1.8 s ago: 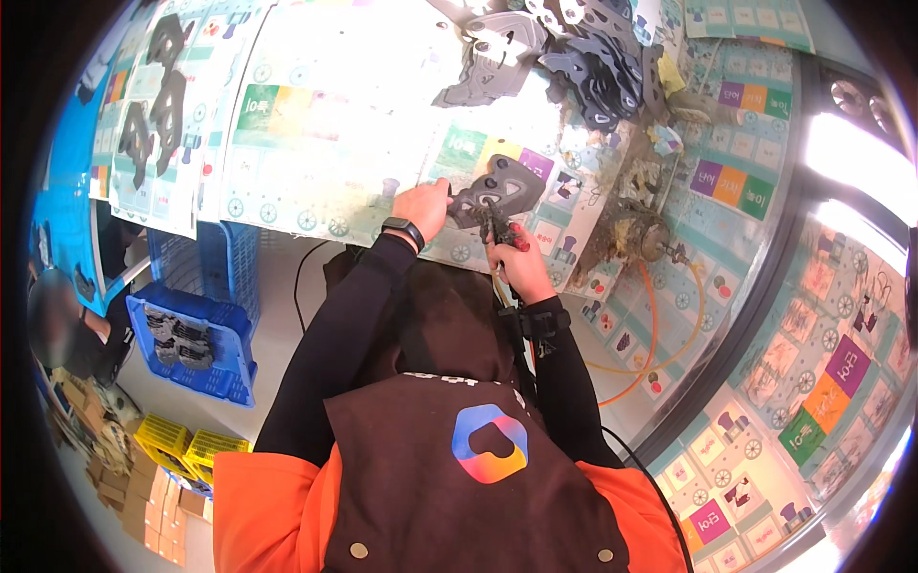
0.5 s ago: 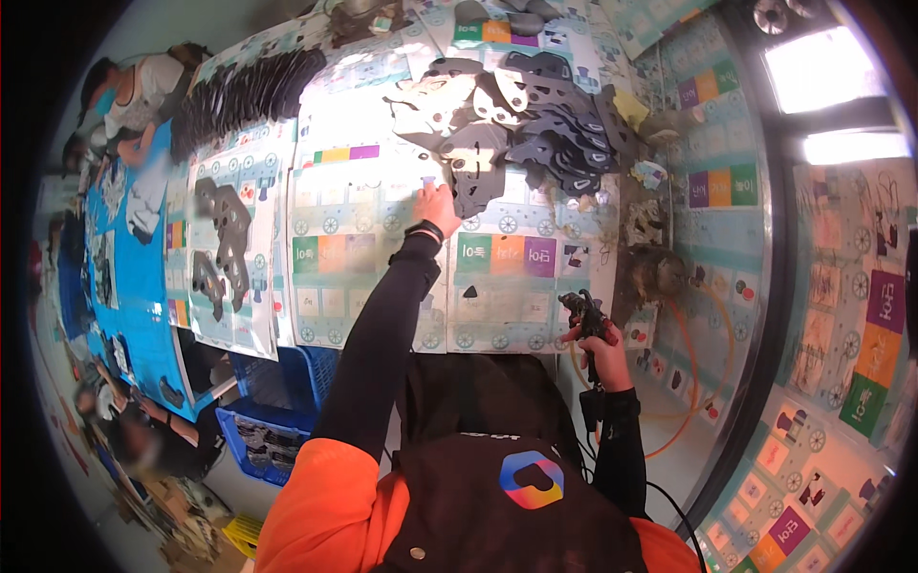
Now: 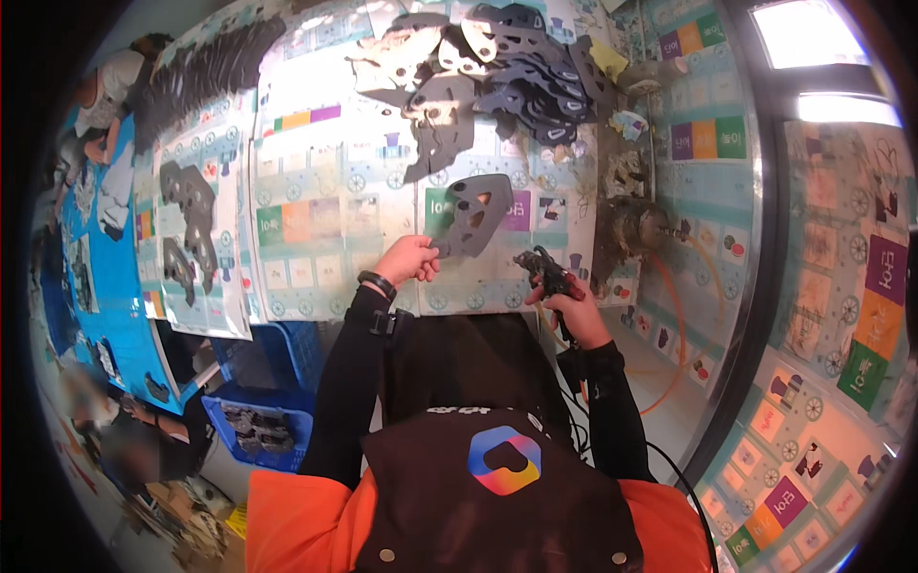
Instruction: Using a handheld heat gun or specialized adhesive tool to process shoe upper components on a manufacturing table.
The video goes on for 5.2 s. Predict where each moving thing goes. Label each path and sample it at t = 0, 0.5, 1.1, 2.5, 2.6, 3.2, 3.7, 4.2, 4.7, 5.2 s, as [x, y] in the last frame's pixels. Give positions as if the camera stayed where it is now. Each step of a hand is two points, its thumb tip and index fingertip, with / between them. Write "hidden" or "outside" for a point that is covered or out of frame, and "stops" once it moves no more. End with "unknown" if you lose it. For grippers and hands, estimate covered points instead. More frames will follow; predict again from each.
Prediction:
black and red adhesive spray gun: [549, 275] [508, 283] [494, 268] [517, 249] [520, 246] [533, 228] [520, 228] [520, 240] [506, 247] [505, 259]
right hand: [550, 300]/[542, 280] [515, 305]/[505, 292] [499, 289]/[495, 282] [517, 270]/[514, 261] [519, 269]/[515, 258] [530, 252]/[527, 241] [518, 251]/[514, 239] [521, 264]/[517, 252] [507, 269]/[502, 260] [506, 279]/[502, 268]

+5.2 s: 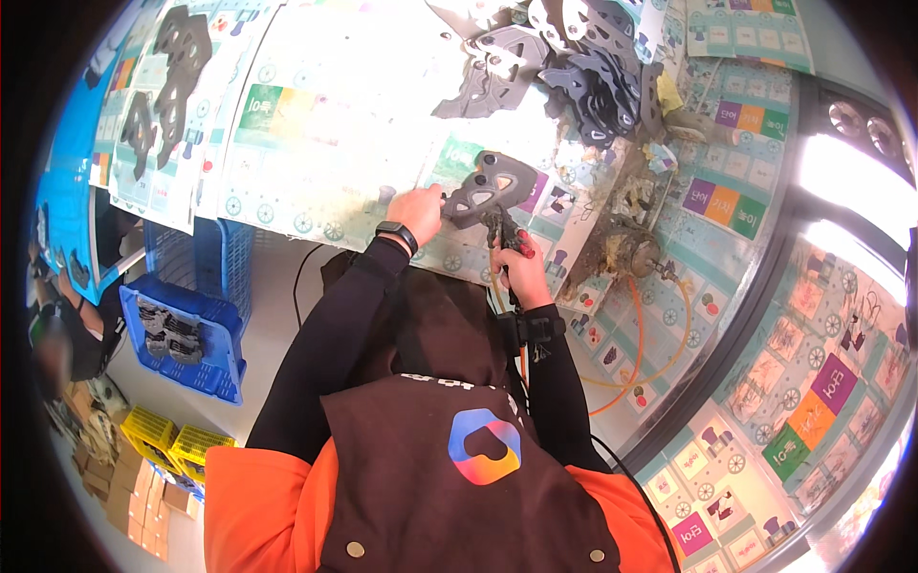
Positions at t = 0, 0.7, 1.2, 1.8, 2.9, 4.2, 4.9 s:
black and red adhesive spray gun: [505, 232] [482, 234] [556, 233] [549, 260] [551, 265] [489, 240] [513, 234]
dark gray perforated shoe upper: [491, 188] [482, 182] [184, 61] [183, 52] stops
dark gray perforated shoe upper: [495, 70] [495, 70] [495, 70] [495, 70] [492, 191] stops
left hand: [439, 202]/[432, 201] [429, 202]/[427, 199] [183, 115]/[187, 127] [456, 121]/[445, 93] [445, 208]/[442, 202] [446, 200]/[434, 200] [445, 199]/[433, 201]
right hand: [499, 253]/[497, 239] [478, 258]/[475, 243] [553, 261]/[548, 235] [540, 285]/[539, 260] [543, 291]/[541, 266] [489, 263]/[486, 254] [506, 258]/[505, 247]

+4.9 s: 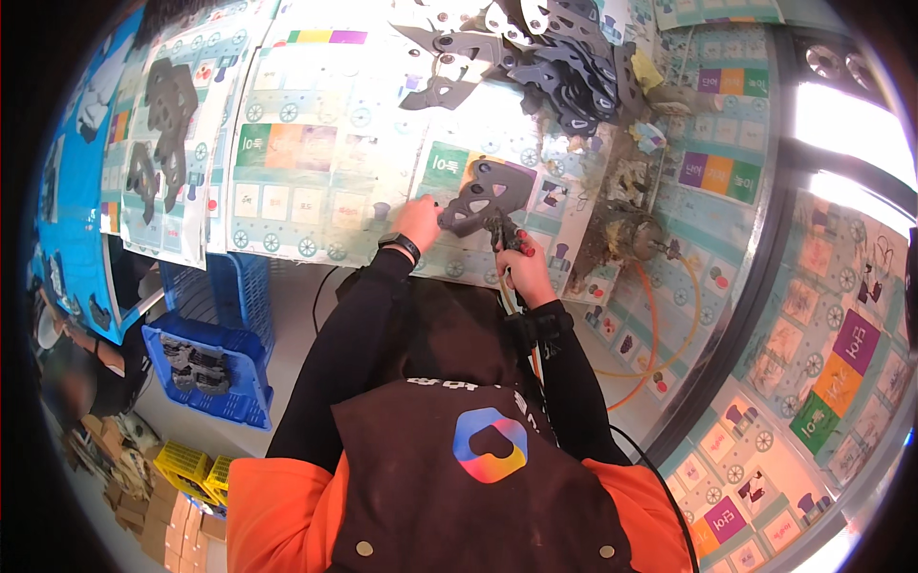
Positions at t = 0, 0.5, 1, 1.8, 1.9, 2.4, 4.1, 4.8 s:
black and red adhesive spray gun: [508, 233] [523, 226] [539, 219] [526, 211] [525, 213] [526, 226] [547, 239] [542, 241]
dark gray perforated shoe upper: [488, 195] [489, 194] [488, 195] [489, 195] [489, 196] [490, 195] [433, 156] [173, 108]
left hand: [441, 208]/[430, 212] [441, 209]/[430, 211] [441, 208]/[430, 212] [441, 210]/[431, 212] [441, 210]/[431, 211] [440, 211]/[431, 211] [396, 181]/[398, 182] [427, 126]/[410, 101]
right hand: [504, 257]/[502, 247] [518, 251]/[517, 239] [532, 241]/[530, 230] [520, 236]/[519, 224] [520, 239]/[518, 226] [519, 246]/[517, 235] [545, 269]/[536, 247] [534, 267]/[531, 241]

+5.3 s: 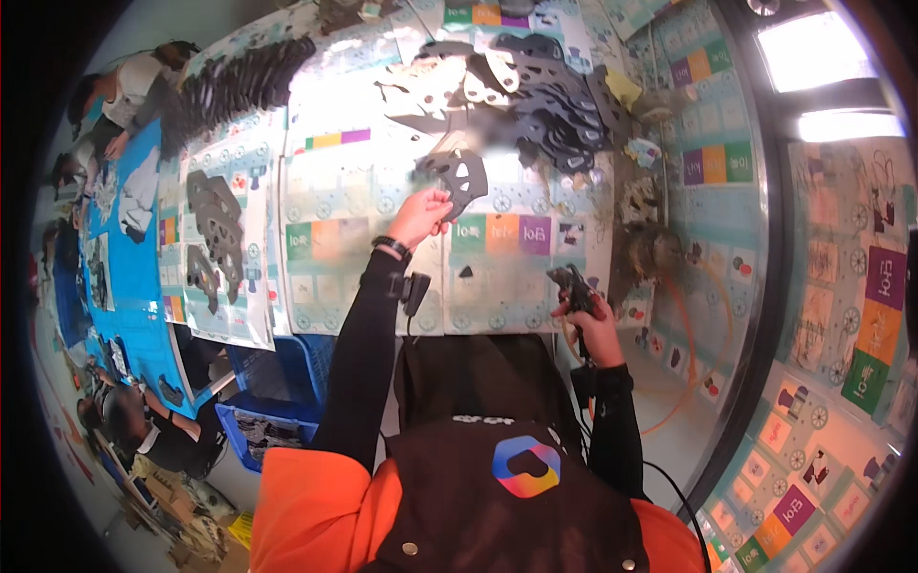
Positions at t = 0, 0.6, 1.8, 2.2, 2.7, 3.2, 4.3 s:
black and red adhesive spray gun: [577, 292] [532, 294] [512, 294] [526, 285] [542, 274] [554, 261] [539, 273]
dark gray perforated shoe upper: [455, 179] [499, 257] stops
left hand: [449, 208]/[447, 208] [468, 277]/[461, 276] stops
right hand: [574, 317]/[570, 297] [537, 316]/[526, 302] [517, 312]/[512, 306] [528, 307]/[523, 299] [542, 295]/[539, 288] [551, 283]/[548, 273] [540, 295]/[536, 286]

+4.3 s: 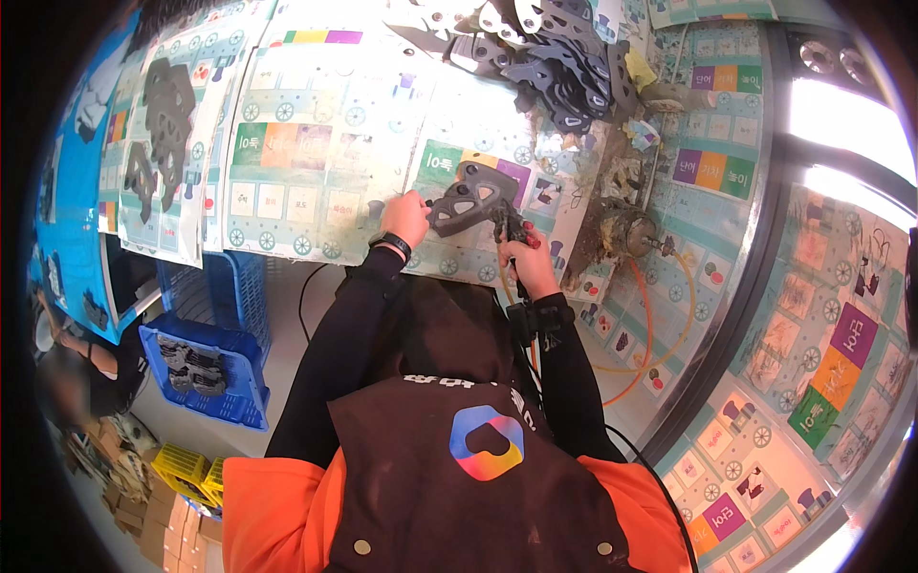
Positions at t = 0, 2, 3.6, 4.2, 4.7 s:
black and red adhesive spray gun: [511, 225] [496, 239] [568, 233] [563, 236] hidden
dark gray perforated shoe upper: [473, 196] [475, 196] [258, 123] [174, 112] [174, 112]
left hand: [425, 210]/[419, 208] [428, 209]/[421, 207] [223, 183]/[223, 180] [237, 304]/[233, 309] [283, 361]/[291, 365]
right hand: [506, 248]/[504, 238] [494, 261]/[488, 248] [555, 245]/[572, 230] [557, 249]/[571, 236] [542, 222]/[563, 197]

